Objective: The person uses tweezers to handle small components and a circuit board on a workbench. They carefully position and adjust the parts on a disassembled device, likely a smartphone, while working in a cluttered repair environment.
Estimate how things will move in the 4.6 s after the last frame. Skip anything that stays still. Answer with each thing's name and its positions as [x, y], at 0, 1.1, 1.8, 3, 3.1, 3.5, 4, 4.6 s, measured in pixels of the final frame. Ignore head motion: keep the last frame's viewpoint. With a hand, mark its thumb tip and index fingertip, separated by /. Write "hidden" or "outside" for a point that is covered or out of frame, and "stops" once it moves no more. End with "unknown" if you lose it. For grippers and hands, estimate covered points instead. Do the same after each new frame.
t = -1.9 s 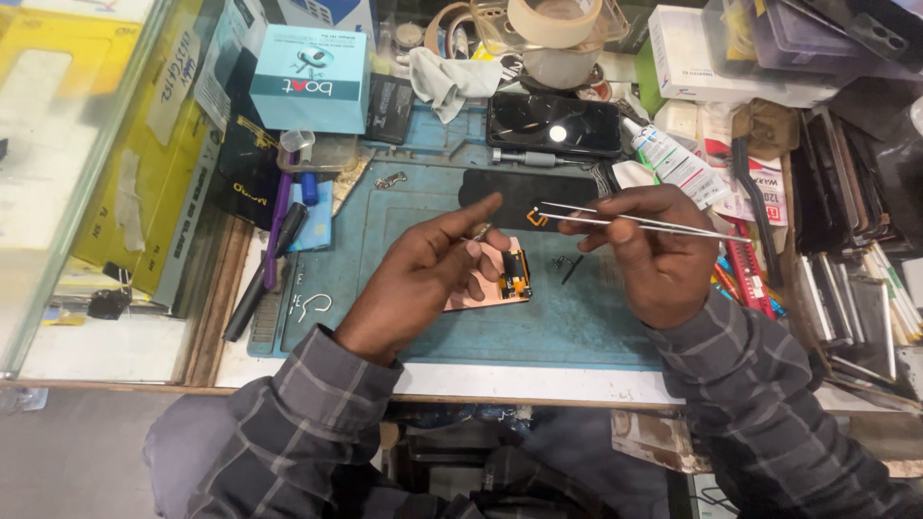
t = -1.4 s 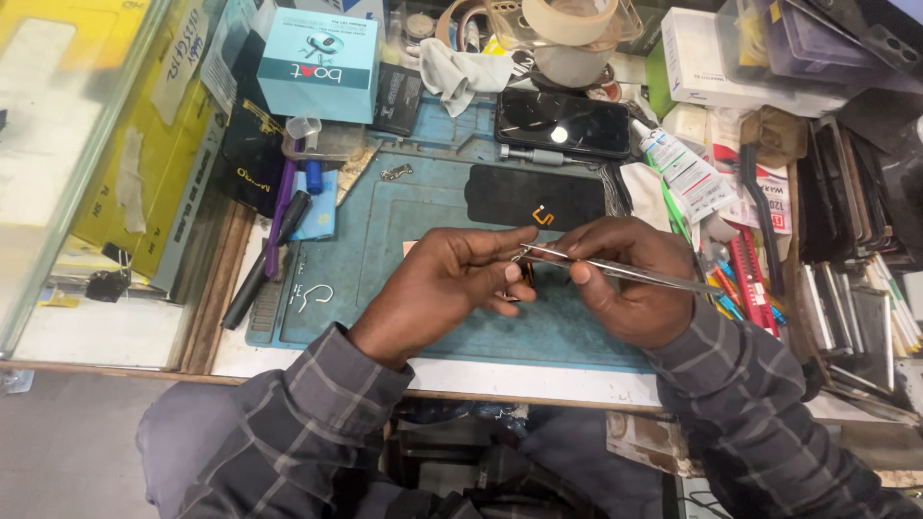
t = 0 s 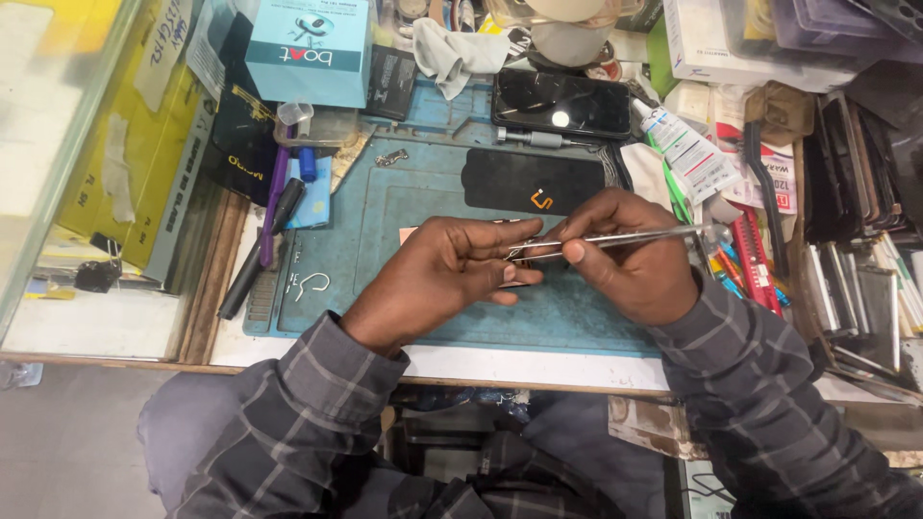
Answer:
silver metal tweezers: [611, 241] [614, 264] [616, 235] [613, 244] [616, 243] [622, 240] [623, 244] [610, 241]
right hand: [570, 247]/[577, 238] [557, 266]/[564, 250] [574, 246]/[583, 235] [560, 253]/[571, 239] [563, 251]/[575, 240] [578, 246]/[587, 232] [573, 247]/[584, 233] [563, 253]/[577, 242]

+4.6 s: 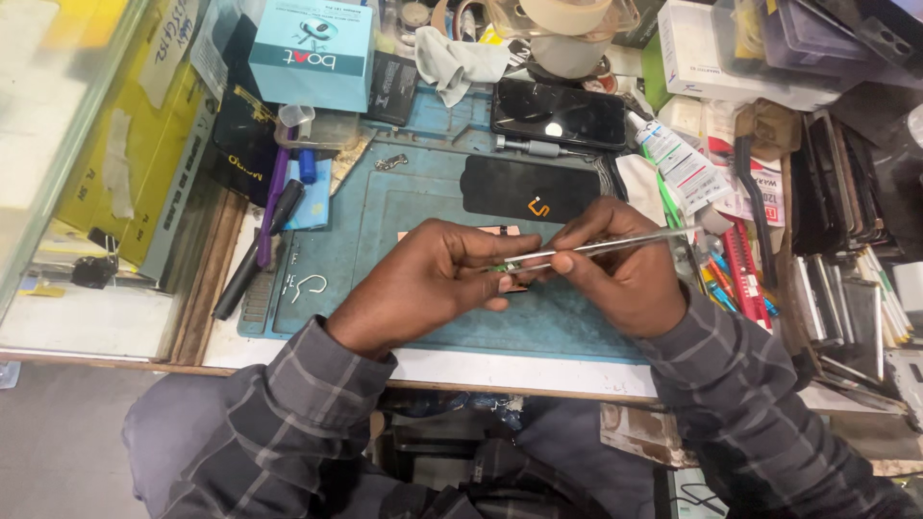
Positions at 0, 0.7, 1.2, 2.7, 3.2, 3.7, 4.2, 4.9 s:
silver metal tweezers: [606, 247] [615, 253] [607, 260] [621, 250] [633, 239] [655, 241] [663, 231] [644, 237]
small green circuit board: [506, 267] [509, 262] [506, 255] [480, 241] [481, 226] [510, 255] stops
left hand: [504, 282]/[536, 238] [499, 283]/[534, 234] [506, 267]/[531, 227] [526, 260]/[526, 249] [492, 250]/[513, 214] [494, 272]/[515, 241] [494, 310]/[494, 309] [501, 262]/[497, 259]
right hand: [560, 257]/[573, 247] [565, 256]/[578, 242] [553, 263]/[570, 252] [570, 256]/[582, 238] [592, 241]/[595, 225] [613, 233]/[620, 216] [624, 219]/[631, 211] [603, 236]/[605, 219]

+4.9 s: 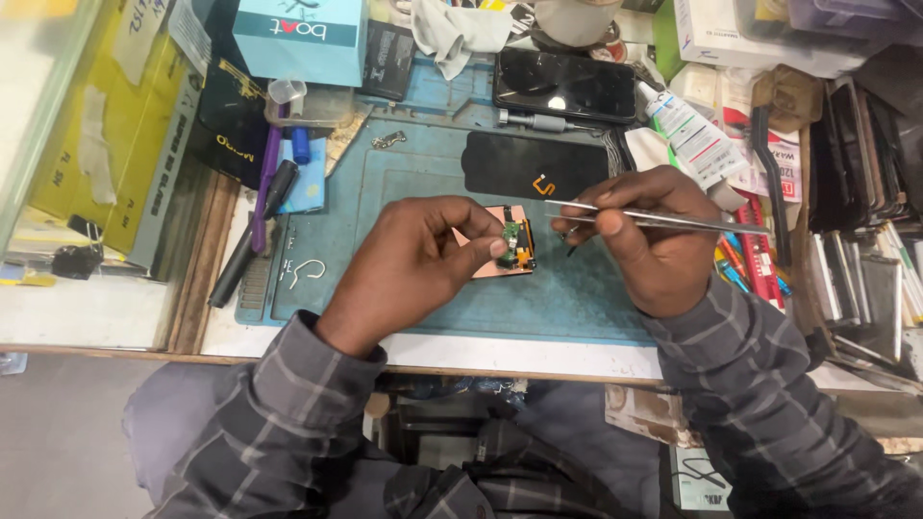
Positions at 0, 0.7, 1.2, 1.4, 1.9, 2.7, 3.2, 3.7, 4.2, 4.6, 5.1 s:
silver metal tweezers: [656, 219] [636, 243] [624, 255] [618, 251] [627, 244] [629, 252] [622, 263] [618, 249] [624, 244] [627, 249] [622, 259]
small green circuit board: [511, 239] [516, 235] [510, 246] [508, 256] [509, 251] [509, 253] [506, 257] [504, 267] [506, 260] stops
left hand: [502, 246]/[497, 243] [507, 232]/[517, 242] [503, 239]/[514, 248] [501, 245]/[510, 255] [505, 241]/[512, 255] [503, 242]/[512, 256] [505, 241]/[513, 256] [503, 258]/[509, 270] [506, 246]/[511, 265] stops
right hand: [611, 218]/[613, 199] [564, 246]/[574, 236] [549, 258]/[564, 249] [552, 267]/[562, 259] [562, 253]/[573, 242] [559, 256]/[571, 242] [549, 266]/[558, 254] [550, 270]/[554, 260] [563, 271]/[567, 257] [557, 261]/[565, 251] [548, 268]/[555, 259]

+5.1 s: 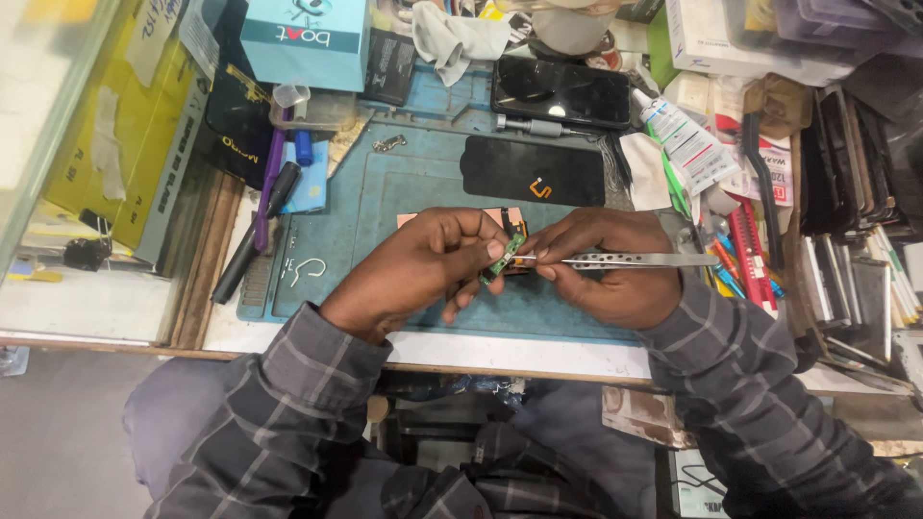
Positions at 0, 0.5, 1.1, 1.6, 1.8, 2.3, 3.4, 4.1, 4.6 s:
silver metal tweezers: [616, 261] [602, 262] [567, 282] [566, 285] [566, 285] [583, 275] [609, 256] [614, 251] [610, 249]
small green circuit board: [505, 255] [478, 227] [470, 215] [473, 219] [472, 219] [468, 218] [455, 236] [431, 184] [493, 223]
left hand: [503, 244]/[507, 263] [467, 232]/[473, 236] [462, 221]/[462, 223] [468, 227]/[467, 229] [467, 226]/[464, 228] [461, 228]/[459, 228] [487, 255]/[490, 257] [435, 200]/[448, 192] [480, 235]/[518, 208]
right hand: [544, 269]/[551, 260] [529, 286]/[529, 270] [523, 321]/[516, 303] [523, 317]/[514, 302] [523, 317]/[514, 302] [529, 307]/[522, 291] [549, 268]/[557, 243] [547, 258]/[556, 232] [551, 246]/[559, 220]

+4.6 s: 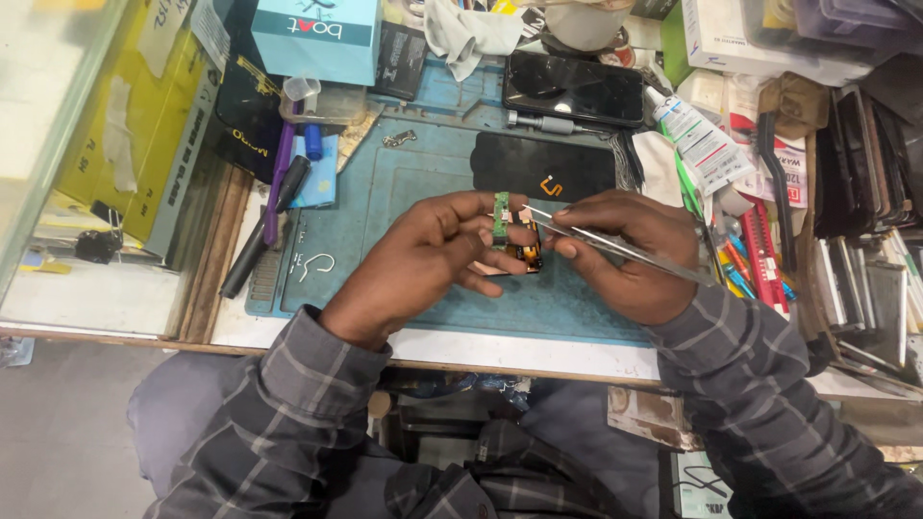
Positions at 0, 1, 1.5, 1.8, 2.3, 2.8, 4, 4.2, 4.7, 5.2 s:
silver metal tweezers: [619, 247] [598, 257] [604, 252] [602, 253] [614, 246] [600, 227] [716, 252] stops
left hand: [487, 231]/[525, 204] [498, 239]/[528, 218] [500, 238]/[526, 227] [503, 239]/[529, 229] [494, 239]/[524, 230] [488, 234]/[520, 208] [492, 220]/[507, 189] [503, 230]/[517, 203] [507, 238]/[513, 212] [504, 236]/[510, 211]
right hand: [559, 243]/[567, 217] [549, 255]/[544, 230] [552, 247]/[553, 228] [552, 249]/[553, 228] [560, 238]/[568, 219] [565, 227]/[568, 191] [546, 237]/[535, 213] [543, 241]/[534, 216] [543, 243]/[547, 222] [542, 245]/[551, 225]

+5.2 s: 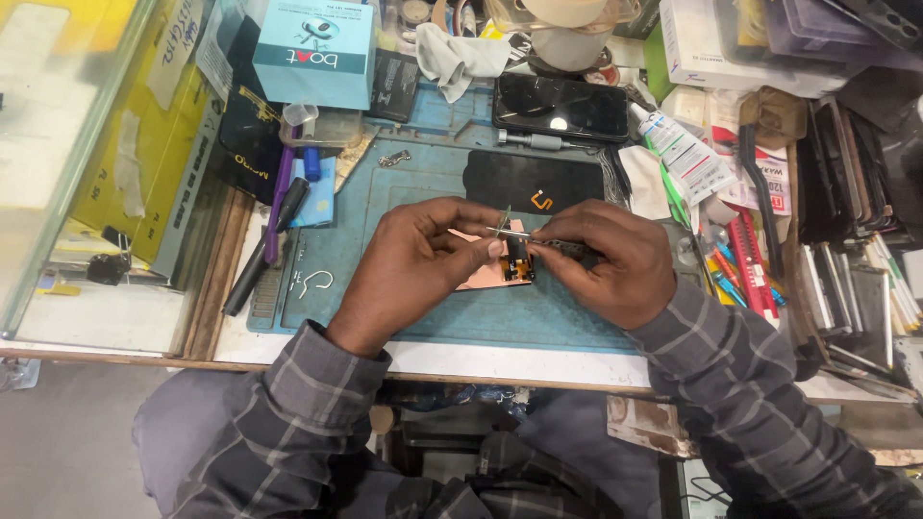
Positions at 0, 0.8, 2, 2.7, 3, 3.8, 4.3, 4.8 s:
small green circuit board: [503, 225] [506, 228] [528, 246] [527, 248] [527, 244] [526, 240] [529, 244] [545, 259]
thin metal screwdriver: [544, 241] [555, 235] hidden hidden hidden hidden hidden [494, 259]
left hand: [498, 248]/[503, 224] [439, 226]/[470, 201] [515, 262]/[521, 258] [523, 268]/[508, 258] [513, 263]/[506, 259] [517, 262]/[510, 257] [517, 263]/[509, 254] [524, 268]/[523, 268]
right hand: [535, 255]/[543, 236] [548, 243]/[558, 223] [613, 252]/[570, 201] [647, 257]/[560, 190] [675, 255]/[634, 303] [642, 261]/[555, 214] [649, 255]/[577, 230] [587, 259]/[553, 214]

